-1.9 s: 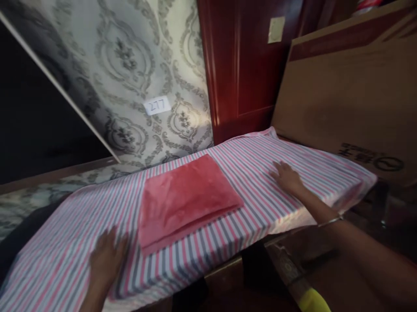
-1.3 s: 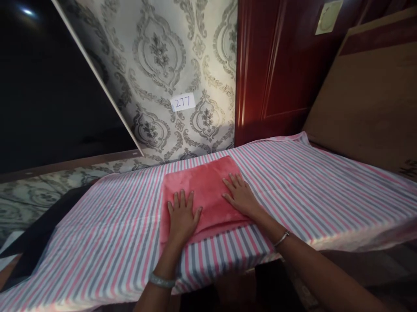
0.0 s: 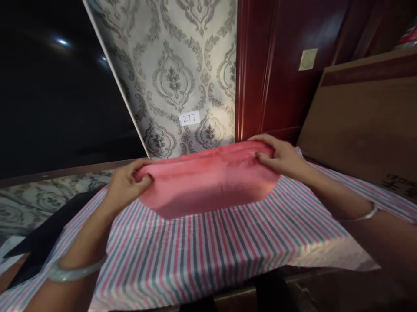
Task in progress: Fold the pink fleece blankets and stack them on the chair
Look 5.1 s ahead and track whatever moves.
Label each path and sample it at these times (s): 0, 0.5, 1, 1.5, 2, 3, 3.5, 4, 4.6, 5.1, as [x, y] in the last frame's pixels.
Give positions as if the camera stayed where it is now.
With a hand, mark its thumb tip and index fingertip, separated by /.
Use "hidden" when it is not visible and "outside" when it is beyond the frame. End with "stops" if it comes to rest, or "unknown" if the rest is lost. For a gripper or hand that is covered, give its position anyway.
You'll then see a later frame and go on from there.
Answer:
folded pink fleece blanket: [207, 180] [218, 215] stops
left hand: [150, 177]/[154, 168] [170, 171]/[169, 167] [195, 191]/[190, 186] [194, 191]/[189, 185] [216, 197]/[211, 186] [191, 200]/[187, 192] [229, 235]/[222, 214] [188, 246]/[185, 226] [206, 186]/[202, 180] [194, 188]/[188, 184]
right hand: [257, 156]/[247, 142] [238, 158]/[239, 154] [222, 180]/[223, 178] [223, 179]/[224, 175] [221, 187]/[220, 179] [224, 187]/[223, 179] [228, 216]/[224, 203] [228, 216]/[225, 203] [222, 178]/[222, 172] [223, 181]/[223, 177]

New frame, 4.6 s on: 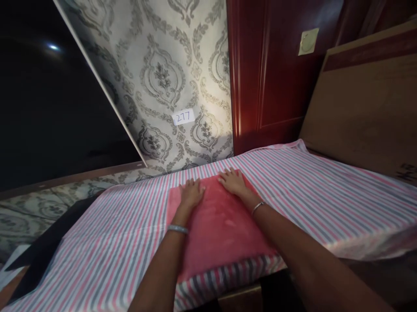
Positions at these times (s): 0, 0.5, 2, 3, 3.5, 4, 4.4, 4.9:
folded pink fleece blanket: [218, 220] [218, 220] [218, 220] [218, 220] [216, 226] [216, 223] [213, 219] [203, 195]
left hand: [204, 189]/[199, 181] [192, 190]/[186, 187] [189, 192]/[183, 187] [182, 231]/[173, 218] [178, 198]/[177, 200] [177, 195]/[182, 199] [170, 184]/[171, 184] [158, 209]/[154, 197]

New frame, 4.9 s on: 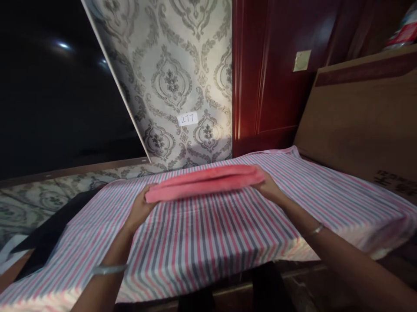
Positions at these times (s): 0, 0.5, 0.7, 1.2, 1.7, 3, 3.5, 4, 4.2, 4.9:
folded pink fleece blanket: [205, 183] [209, 210] stops
left hand: [163, 196]/[159, 187] [152, 236]/[161, 228] [186, 217]/[183, 203] [199, 226]/[191, 208] [203, 182]/[200, 173] [183, 186]/[178, 186] [220, 198]/[215, 187] [185, 214]/[178, 203] [183, 214]/[175, 205] [230, 230]/[224, 210]
right hand: [245, 177]/[245, 170] [271, 213]/[259, 209] [238, 198]/[237, 184] [222, 214]/[224, 197] [220, 169]/[221, 165] [219, 181]/[221, 175] [219, 180]/[220, 179] [219, 180]/[220, 180] [219, 180]/[220, 178] [226, 201]/[224, 191]

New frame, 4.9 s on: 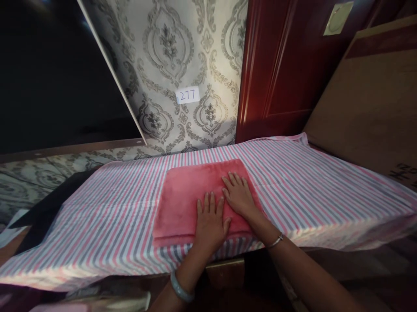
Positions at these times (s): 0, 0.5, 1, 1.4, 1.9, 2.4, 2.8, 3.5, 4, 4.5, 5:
left hand: [227, 217]/[222, 197] [191, 219]/[195, 208] [201, 168]/[201, 163] [199, 170]/[197, 167] [183, 168]/[182, 171] [209, 173]/[210, 165] [176, 169]/[174, 173] [198, 178]/[193, 169] stops
right hand: [224, 188]/[223, 178] [224, 185]/[222, 174] [216, 164]/[217, 162] [216, 166]/[218, 164] [217, 166]/[218, 164] [221, 163]/[221, 158] [219, 164]/[218, 164] [222, 163]/[222, 165] [210, 174]/[211, 163] [229, 195]/[228, 183] [250, 225]/[250, 198]

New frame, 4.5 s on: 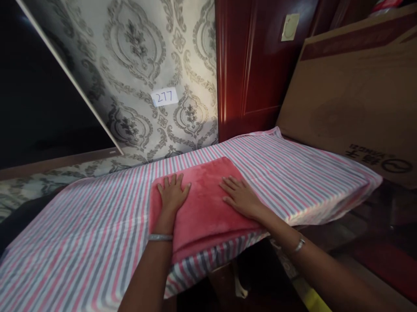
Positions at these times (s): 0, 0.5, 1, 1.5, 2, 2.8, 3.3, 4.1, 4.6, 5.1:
left hand: [188, 184]/[181, 175] [187, 184]/[181, 174] [191, 226]/[190, 207] [205, 222]/[199, 201] [222, 229]/[216, 207] [204, 177]/[213, 175] [218, 198]/[233, 196] [181, 171]/[186, 169] [152, 177]/[158, 175] [147, 181]/[154, 178]
right hand: [222, 197]/[219, 184] [248, 224]/[243, 196] [260, 215]/[244, 200] [238, 194]/[231, 174] [220, 196]/[215, 183] [222, 159]/[216, 158] [220, 159]/[215, 159] [217, 155]/[215, 155] [220, 162]/[216, 158] [226, 160]/[221, 159]

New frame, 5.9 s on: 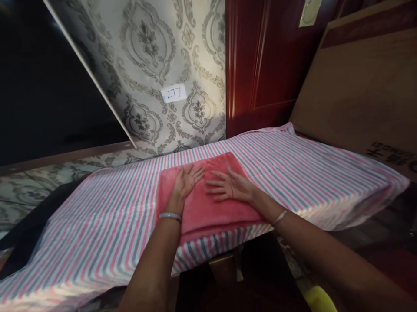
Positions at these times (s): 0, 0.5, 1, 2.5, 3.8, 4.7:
folded pink fleece blanket: [203, 195] [203, 195] [203, 195] [203, 195] [203, 195] [198, 159]
left hand: [185, 163]/[194, 162] [186, 164]/[195, 160] [214, 195]/[222, 191] [168, 228]/[164, 210] [240, 208]/[243, 194] [150, 104]/[144, 101]
right hand: [224, 167]/[210, 172] [245, 166]/[229, 166] [229, 161]/[224, 160] [251, 214]/[250, 192] [258, 201]/[256, 184] [244, 175]/[226, 176]

